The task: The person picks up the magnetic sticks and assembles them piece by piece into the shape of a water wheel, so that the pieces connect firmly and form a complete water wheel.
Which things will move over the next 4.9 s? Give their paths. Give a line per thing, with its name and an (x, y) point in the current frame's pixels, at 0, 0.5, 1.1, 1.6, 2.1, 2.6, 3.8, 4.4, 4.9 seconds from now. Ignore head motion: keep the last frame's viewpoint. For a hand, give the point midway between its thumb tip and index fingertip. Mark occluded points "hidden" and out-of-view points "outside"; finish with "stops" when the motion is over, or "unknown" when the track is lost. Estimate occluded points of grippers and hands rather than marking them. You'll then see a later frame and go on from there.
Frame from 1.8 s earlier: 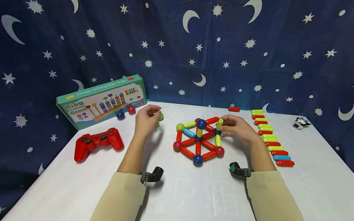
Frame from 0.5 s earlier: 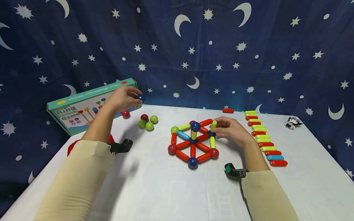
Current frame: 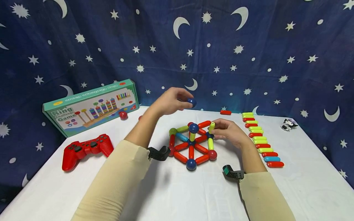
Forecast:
dark blue magnetic ball: (191, 103) (217, 117) (215, 121) (214, 121) (214, 121) (209, 115) (203, 109) stops
red magnetic stick: (226, 112) (226, 112) (226, 112) (226, 112) (226, 112) (226, 112) (225, 112) (225, 117) (216, 118)
left hand: (194, 103) (219, 118) (219, 122) (195, 114) (178, 129) (174, 132) (174, 138) stops
right hand: (212, 128) (212, 128) (212, 130) (214, 131) (215, 154) (212, 147) (227, 116) (226, 119) (212, 122)

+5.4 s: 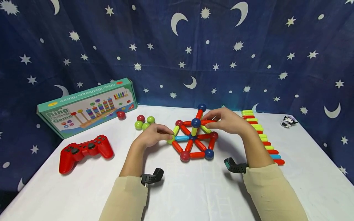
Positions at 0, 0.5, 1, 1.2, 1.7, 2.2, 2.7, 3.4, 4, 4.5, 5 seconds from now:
red magnetic stick: (279, 162) (279, 162) (279, 162) (276, 163) (277, 168) (275, 171) (236, 136) (216, 130) stops
left hand: (173, 137) (173, 137) (173, 137) (173, 137) (173, 137) (174, 137) (174, 137) (173, 135) (132, 108) (123, 110) (126, 112)
right hand: (206, 125) (234, 126) (279, 153) (283, 159) (281, 167) (273, 170) (235, 136) (216, 129) (216, 132) (214, 134) (215, 135)

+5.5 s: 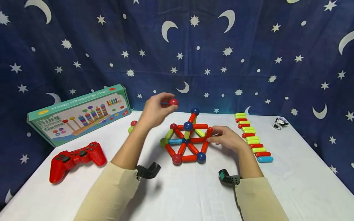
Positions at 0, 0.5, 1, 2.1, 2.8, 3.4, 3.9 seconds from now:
dark blue magnetic ball: (195, 111) (195, 111) (195, 111) (195, 111) (183, 108) (176, 111) (176, 110)
red magnetic stick: (201, 126) (201, 126) (201, 126) (201, 126) (197, 118) (194, 116) (194, 116)
red magnetic stick: (209, 133) (210, 134) hidden (208, 132) (202, 122) (196, 119) (197, 120)
red magnetic ball: (174, 103) (213, 124) (213, 125) (212, 124) (204, 114) (198, 109) (198, 110)
left hand: (176, 103) (218, 126) (216, 128) (175, 124) (170, 128) (167, 125) (196, 124)

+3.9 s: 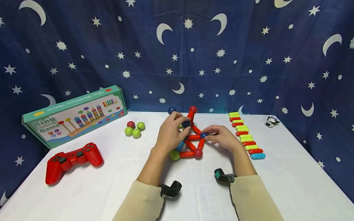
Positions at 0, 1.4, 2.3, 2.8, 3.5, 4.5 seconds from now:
light blue magnetic stick: (258, 156) (258, 156) (239, 150) (201, 124) (196, 123) (196, 123)
red magnetic stick: (256, 151) (256, 151) (256, 151) (256, 151) (256, 151) (255, 159)
right hand: (205, 135) (244, 137) (242, 152) (203, 126) (214, 124) (252, 158)

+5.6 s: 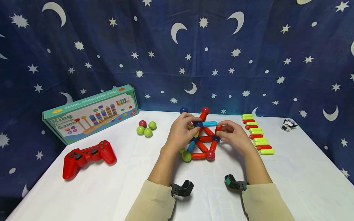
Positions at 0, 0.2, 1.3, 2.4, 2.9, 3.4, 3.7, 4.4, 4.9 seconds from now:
dark blue magnetic ball: (184, 110) (184, 110) (184, 110) (184, 110) (184, 110) (184, 110) (184, 110) (180, 112) (181, 118)
red magnetic stick: (204, 118) (204, 118) (204, 118) (204, 118) (204, 118) (204, 118) (204, 118) (197, 116) (192, 115)
red magnetic ball: (205, 110) (205, 110) (205, 110) (205, 110) (205, 110) (205, 110) (205, 110) (201, 108) (193, 107)
light blue magnetic stick: (210, 124) (210, 124) (210, 124) (210, 124) (210, 124) (210, 124) (210, 124) (208, 119) (209, 114)
red magnetic stick: (218, 130) (218, 130) (219, 131) hidden (219, 131) (218, 131) (218, 131) (216, 124) (211, 116)
red magnetic ball: (143, 124) (143, 124) (141, 114) (222, 124) (221, 123) (221, 123) (221, 123) (218, 117) (213, 108)
yellow-green magnetic stick: hidden hidden (183, 119) (183, 119) (183, 119) (183, 119) (183, 119) (180, 120) (180, 127)
left hand: (201, 124) (197, 121) (145, 114) (226, 125) (197, 109) (182, 120) (184, 123) (180, 123) (181, 132)
right hand: (218, 129) (219, 129) (219, 129) (220, 131) (219, 133) (220, 138) (218, 152) (217, 145) (223, 136)

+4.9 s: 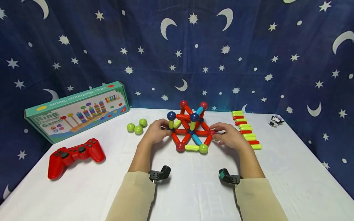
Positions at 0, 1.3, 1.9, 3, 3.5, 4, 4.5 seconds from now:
yellow-green magnetic stick: (256, 147) (250, 148) (211, 119) (206, 118) stops
red magnetic stick: (254, 142) (254, 142) hidden (251, 144) (234, 133) (214, 127) (214, 126)
left hand: (172, 129) (173, 131) (173, 132) (173, 132) (173, 132) (174, 132) (152, 114)
right hand: (213, 133) (252, 150) (211, 122) (257, 146) (234, 138) (215, 128) (215, 128)

